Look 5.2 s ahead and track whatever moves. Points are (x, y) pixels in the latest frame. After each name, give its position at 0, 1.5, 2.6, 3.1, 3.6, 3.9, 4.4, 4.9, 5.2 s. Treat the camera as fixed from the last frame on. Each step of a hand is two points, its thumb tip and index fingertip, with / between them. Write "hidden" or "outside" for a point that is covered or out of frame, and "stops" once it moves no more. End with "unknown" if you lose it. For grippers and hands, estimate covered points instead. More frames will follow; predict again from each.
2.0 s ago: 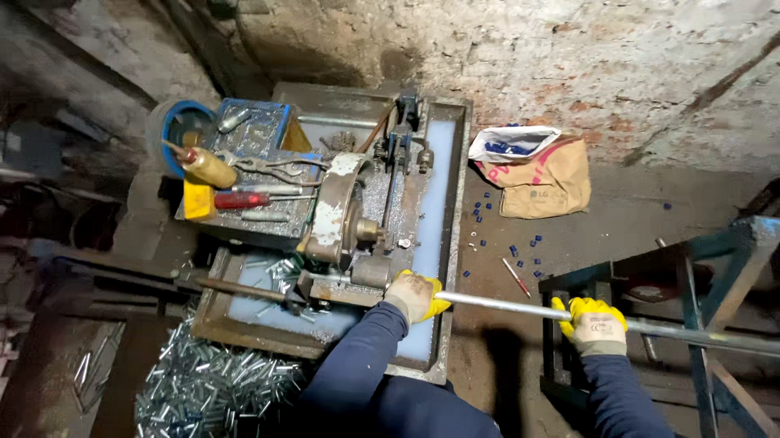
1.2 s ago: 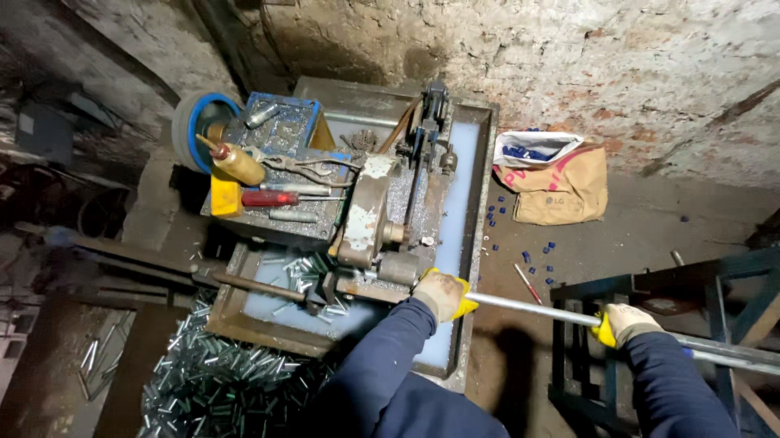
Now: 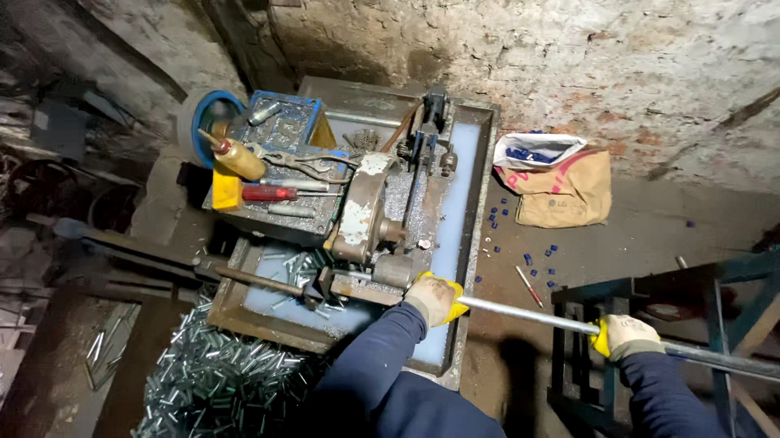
right hand: (595, 339)/(604, 333) (589, 338)/(598, 334) (624, 340)/(628, 333) (595, 341)/(605, 332) (593, 332)/(601, 329) (593, 332)/(599, 324) (571, 334)/(590, 324) (584, 339)/(593, 327) (591, 336)/(600, 324)

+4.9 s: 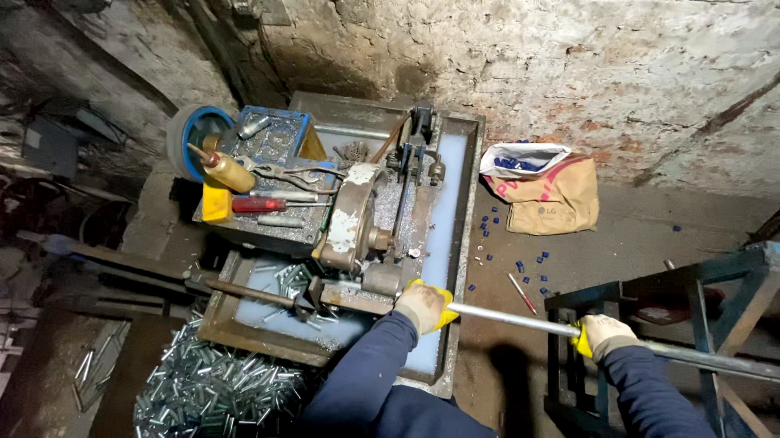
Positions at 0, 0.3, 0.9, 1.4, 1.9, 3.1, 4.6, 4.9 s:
right hand: (573, 343)/(582, 332) (580, 341)/(588, 328) (614, 339)/(616, 336) (581, 342)/(587, 333) stops

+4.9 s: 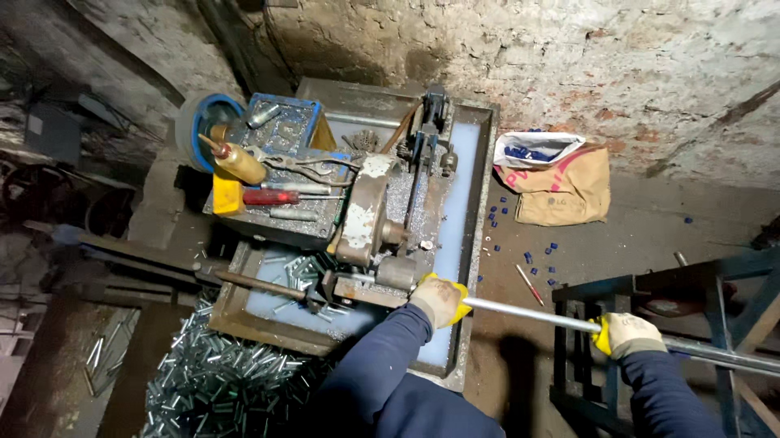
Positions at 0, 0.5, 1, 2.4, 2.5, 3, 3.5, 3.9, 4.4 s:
right hand: (594, 339)/(603, 328) (594, 333)/(602, 320) (589, 335)/(596, 330) (626, 341)/(626, 328) (620, 342)/(620, 332) (594, 332)/(601, 329) (594, 333)/(605, 322) (581, 329)/(602, 313) (587, 341)/(600, 334)

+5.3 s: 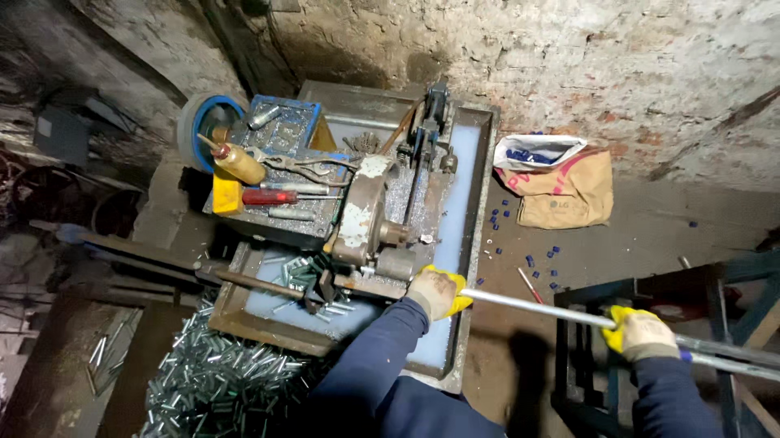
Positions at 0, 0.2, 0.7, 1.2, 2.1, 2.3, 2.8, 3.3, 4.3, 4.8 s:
right hand: (603, 332)/(613, 327) (629, 346)/(633, 334) (611, 343)/(617, 334) (594, 341)/(604, 334) (596, 332)/(603, 314) (574, 326)/(599, 320) (584, 340)/(596, 337) (592, 338)/(604, 321) (595, 338)/(602, 330) (598, 331)/(605, 325)

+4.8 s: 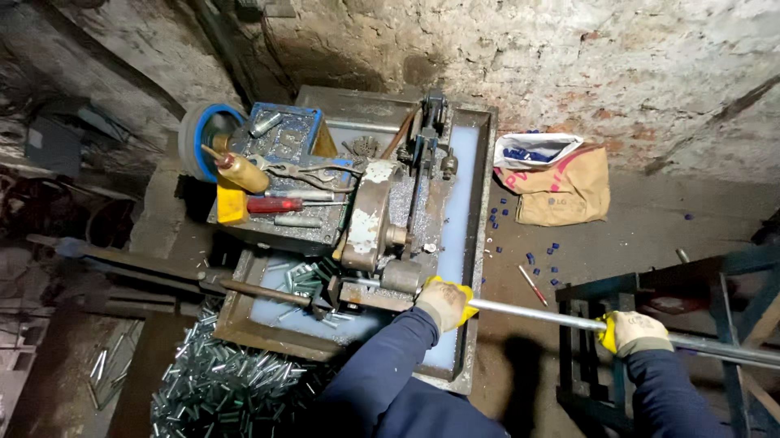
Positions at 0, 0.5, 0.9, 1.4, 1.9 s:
right hand: (602, 331)/(609, 324) (586, 314)/(603, 318) (582, 340)/(598, 334) (593, 330)/(603, 322) (595, 326)/(603, 313)

